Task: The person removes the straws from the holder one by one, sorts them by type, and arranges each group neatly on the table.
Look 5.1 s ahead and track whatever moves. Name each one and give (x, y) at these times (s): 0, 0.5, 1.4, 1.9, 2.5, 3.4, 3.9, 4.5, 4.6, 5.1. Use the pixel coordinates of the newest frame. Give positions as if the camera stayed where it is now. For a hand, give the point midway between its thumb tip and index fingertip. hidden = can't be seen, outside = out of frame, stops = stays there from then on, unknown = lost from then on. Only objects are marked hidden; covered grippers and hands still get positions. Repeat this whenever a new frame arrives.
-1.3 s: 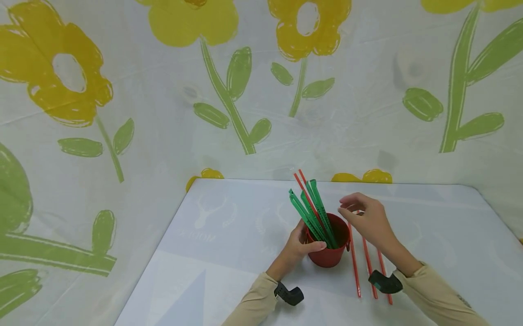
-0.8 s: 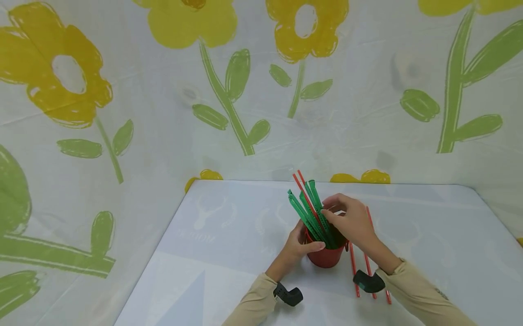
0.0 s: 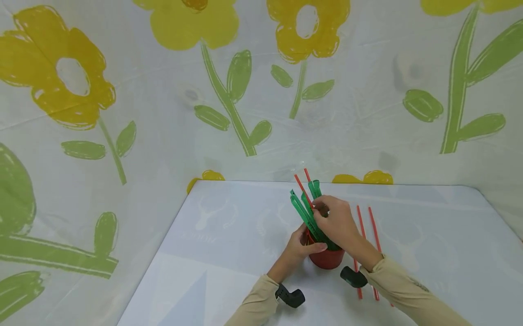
red wrapped straw: (315, 212) (313, 213) (319, 210) (325, 198) (346, 182) (387, 180) (393, 191) (395, 202) (396, 205) (399, 219)
right hand: (312, 208) (310, 210) (314, 201) (324, 192) (347, 180) (388, 174) (394, 180) (397, 188) (397, 190) (397, 201)

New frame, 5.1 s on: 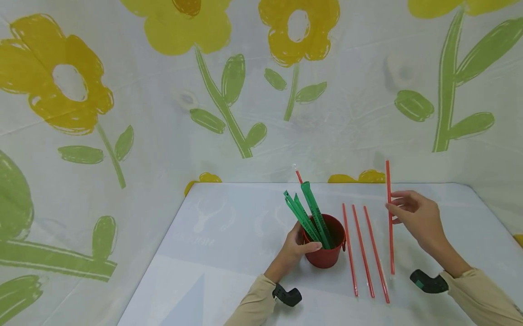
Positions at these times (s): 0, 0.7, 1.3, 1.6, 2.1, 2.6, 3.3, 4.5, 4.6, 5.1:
red wrapped straw: (391, 217) (393, 230) (393, 239) (392, 244) (391, 250) stops
right hand: (389, 199) (390, 210) (389, 220) (387, 226) (387, 233) (388, 237) (390, 235) (348, 195) (344, 193) (321, 193)

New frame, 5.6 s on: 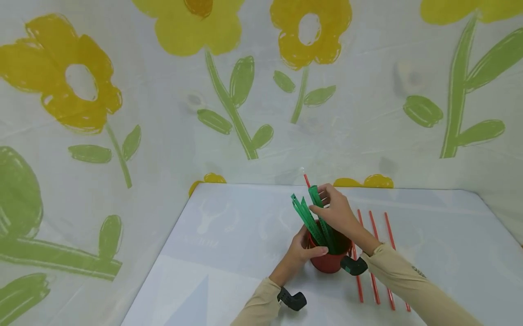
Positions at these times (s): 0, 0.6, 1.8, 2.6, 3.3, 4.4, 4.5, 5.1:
red wrapped straw: (320, 214) (322, 214) (329, 193) (358, 180) (378, 190) (407, 222) (409, 225) (416, 242)
right hand: (312, 200) (315, 202) (327, 176) (360, 158) (379, 166) (405, 190) (406, 192) (410, 208)

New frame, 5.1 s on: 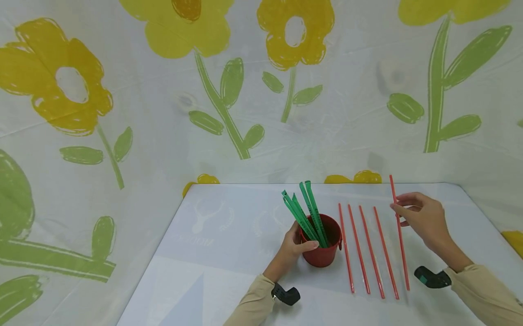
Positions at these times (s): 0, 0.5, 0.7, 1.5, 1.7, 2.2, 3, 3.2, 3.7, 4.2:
red wrapped straw: (400, 232) (400, 240) (401, 243) (399, 251) stops
right hand: (395, 201) (394, 209) (394, 213) (391, 226) (391, 229) (397, 225) (382, 212) (376, 209) (357, 206) (335, 204)

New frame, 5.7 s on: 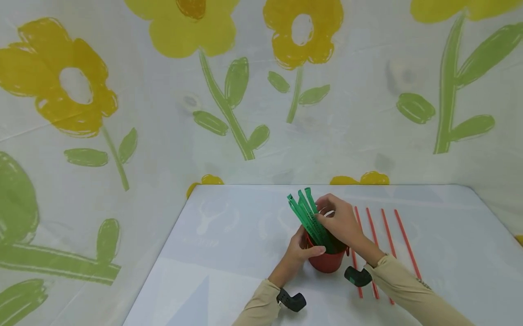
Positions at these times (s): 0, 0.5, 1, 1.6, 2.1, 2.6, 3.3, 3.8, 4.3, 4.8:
green wrapped straw: (320, 224) (324, 219) (330, 211) (338, 200) (355, 189) (372, 186) (394, 192) (407, 202) (415, 215) (422, 227)
right hand: (315, 209) (319, 205) (328, 195) (340, 183) (362, 174) (380, 170) (402, 175) (413, 183) (420, 192) (422, 200)

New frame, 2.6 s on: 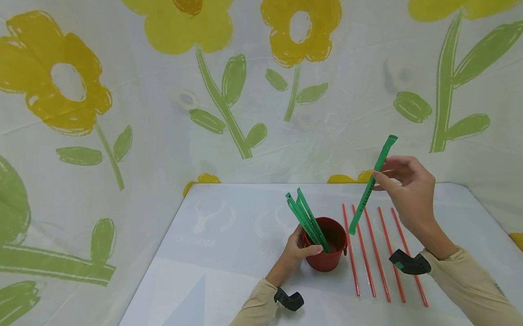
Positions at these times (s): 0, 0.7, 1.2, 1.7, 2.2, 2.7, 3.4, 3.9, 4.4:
green wrapped straw: (370, 185) (394, 191) (406, 200) (413, 212) (419, 224) (421, 234) (419, 248) stops
right hand: (379, 168) (400, 174) (410, 181) (417, 191) (419, 199) (417, 208) (412, 225) (410, 228) (401, 214)

